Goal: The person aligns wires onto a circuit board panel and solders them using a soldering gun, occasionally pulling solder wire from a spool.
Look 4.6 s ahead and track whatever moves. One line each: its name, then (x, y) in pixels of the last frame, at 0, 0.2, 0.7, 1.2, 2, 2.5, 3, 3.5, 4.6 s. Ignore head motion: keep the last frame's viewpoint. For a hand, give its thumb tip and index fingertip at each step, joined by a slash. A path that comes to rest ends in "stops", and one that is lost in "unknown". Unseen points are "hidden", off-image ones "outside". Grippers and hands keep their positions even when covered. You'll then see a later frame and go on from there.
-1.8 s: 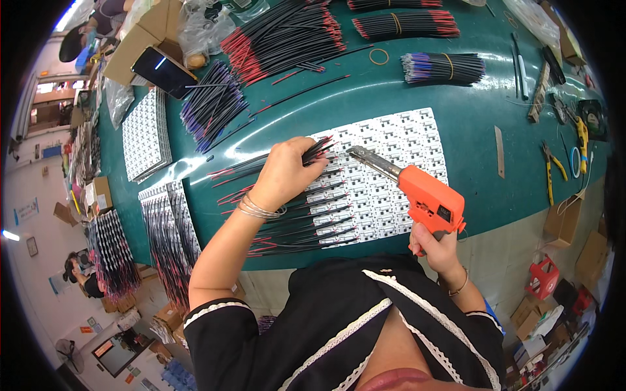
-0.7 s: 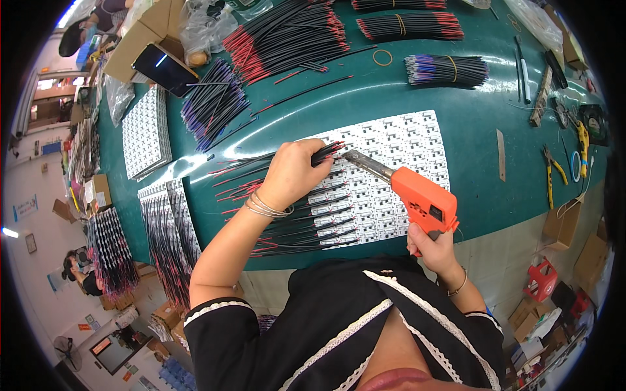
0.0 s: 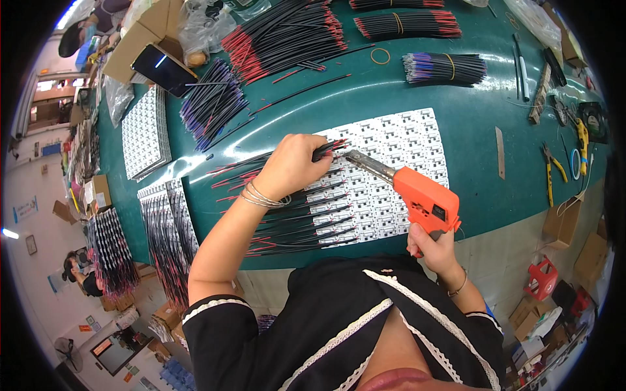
orange soldering gun: (422, 195) (421, 194) (422, 194) (419, 196) (429, 183) (420, 182) (415, 180) (419, 183) (427, 165)
handful of black wires with red tips: (324, 150) (323, 146) (323, 142) (328, 148) (311, 140) (313, 144) (314, 144) (316, 144) (307, 134)
left hand: (329, 157)/(321, 153) (330, 156)/(322, 151) (330, 153)/(320, 150) (333, 156)/(326, 150) (322, 145)/(315, 137) (322, 148)/(314, 140) (322, 148)/(315, 139) (324, 148)/(317, 143) (316, 138)/(311, 131)
right hand: (411, 227)/(410, 216) (413, 222)/(411, 221) (413, 223)/(412, 222) (412, 224)/(410, 224) (421, 211)/(417, 219) (412, 210)/(408, 206) (409, 209)/(407, 211) (412, 211)/(409, 215) (420, 195)/(417, 196)

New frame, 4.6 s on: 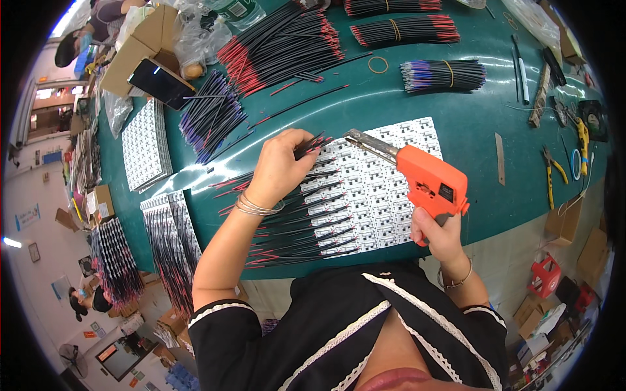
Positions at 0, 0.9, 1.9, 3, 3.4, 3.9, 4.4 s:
orange soldering gun: (426, 176) (414, 177) (416, 179) (405, 179) (408, 179) (403, 180) (433, 185)
left hand: (316, 150)/(310, 143) (318, 149)/(309, 145) (316, 149)/(304, 148) stops
right hand: (420, 206)/(417, 206) (407, 205)/(404, 201) (407, 208)/(403, 201) (395, 211)/(395, 210) (399, 210)/(396, 205) (396, 210)/(394, 211) (421, 217)/(412, 200)

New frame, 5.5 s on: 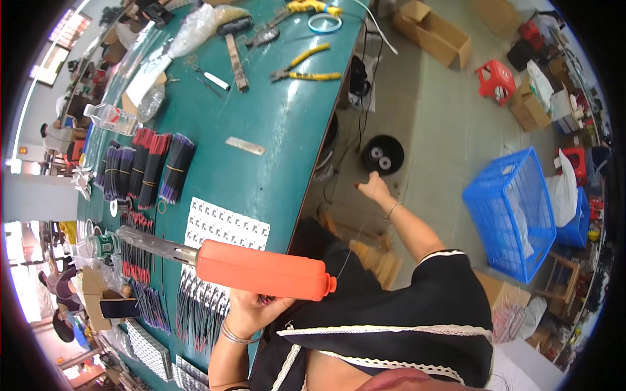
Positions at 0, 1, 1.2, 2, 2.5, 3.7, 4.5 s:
orange soldering gun: (249, 269) hidden hidden (78, 353) (94, 253) (238, 172) (235, 167)
handful of black wires with red tips: (266, 299) (169, 365) (154, 376) (151, 359) (169, 309) (184, 381) (188, 298)
thin silver solder wire: (354, 239) (328, 202) (332, 203) (337, 144) hidden hidden hidden
left hand: (296, 291)/(284, 280) outside/(129, 376) outside (120, 356)/(124, 344) (164, 287)/(172, 282) (164, 383)/(169, 376) (194, 301)/(191, 300)
right hand: (354, 181)/(370, 179) (519, 74)/(513, 82) (489, 97)/(488, 111) unknown

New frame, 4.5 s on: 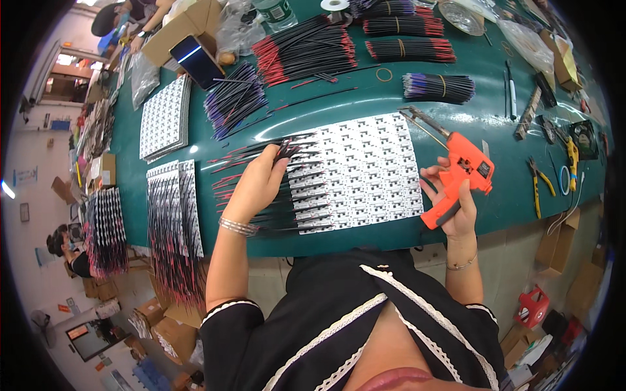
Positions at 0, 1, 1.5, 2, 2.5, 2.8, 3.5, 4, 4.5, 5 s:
orange soldering gun: (465, 164) (457, 232) (437, 255) (429, 258) (423, 256) (423, 256) (424, 257) (436, 250) (429, 247) (422, 247)
handful of black wires with red tips: (282, 152) (331, 217) (334, 219) (336, 217) (338, 219) (339, 218) (342, 218) (334, 209) (328, 203) (336, 212)
left hand: (286, 162)/(281, 155) (337, 222)/(331, 217) (340, 222)/(337, 215) (342, 221)/(335, 217) (342, 222)/(336, 218) (342, 222)/(335, 219) (344, 221)/(338, 219) (338, 218)/(335, 208) (337, 210)/(332, 204) (338, 214)/(335, 208)
right hand: (468, 181)/(441, 160) (445, 254)/(438, 221) (426, 278)/(420, 267) (417, 280)/(416, 276) (412, 279)/(412, 273) (412, 278)/(412, 271) (413, 279)/(413, 269) (425, 272)/(419, 264) (418, 271)/(413, 259) (412, 271)/(411, 259)

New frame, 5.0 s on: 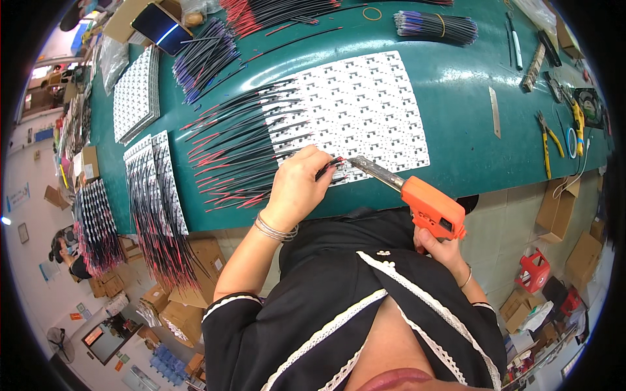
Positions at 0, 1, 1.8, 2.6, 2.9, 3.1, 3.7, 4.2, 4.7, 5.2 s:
orange soldering gun: (429, 204) (428, 204) (450, 190) (462, 172) (455, 172) (445, 183) (435, 195) (427, 194) stops
handful of black wires with red tips: (328, 167) (334, 163) (306, 151) (132, 151) (178, 108) (316, 144) (322, 150) stops
left hand: (331, 169)/(327, 162) (332, 169)/(331, 163) (299, 151)/(305, 142) (136, 138)/(143, 132) (195, 109)/(194, 105) (315, 151)/(310, 142) (329, 155)/(323, 149) stops
right hand: (419, 232)/(417, 218) (420, 232)/(416, 221) (439, 218)/(428, 198) (451, 200)/(440, 179) (439, 200)/(431, 175) (432, 212)/(424, 187) (422, 223)/(416, 213) (415, 224)/(413, 213) stops

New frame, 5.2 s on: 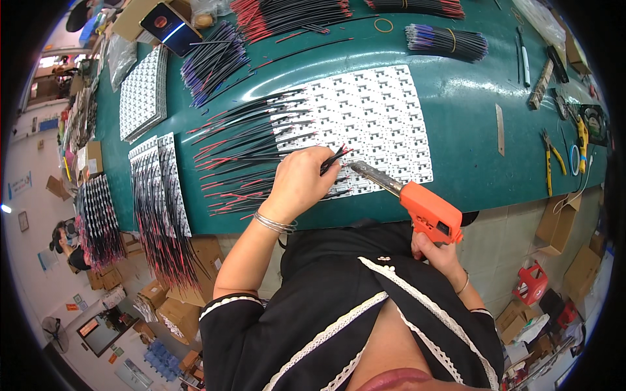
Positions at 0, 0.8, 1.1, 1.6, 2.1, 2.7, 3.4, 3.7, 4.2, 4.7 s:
orange soldering gun: (427, 208) (444, 197) (436, 198) (429, 196) (424, 195) (428, 196) (440, 191) (440, 186) (432, 183) (426, 183)
handful of black wires with red tips: (332, 160) (307, 140) (319, 149) (322, 155) (326, 154) (328, 153) (326, 150) (311, 136) (321, 135) (323, 138)
left hand: (337, 165)/(328, 163) (308, 147)/(311, 137) (325, 155)/(321, 145) (329, 156)/(325, 151) (331, 155)/(326, 150) (331, 156)/(328, 149) (327, 153)/(327, 145) (320, 141)/(317, 132) (326, 141)/(322, 132) (330, 141)/(323, 137)
right hand: (416, 236)/(413, 227) (431, 225)/(422, 208) (426, 226)/(417, 209) (419, 223)/(412, 213) (414, 221)/(410, 217) (419, 222)/(412, 214) (428, 219)/(419, 201) (429, 213)/(417, 196) (423, 211)/(413, 194) (417, 209)/(409, 200)

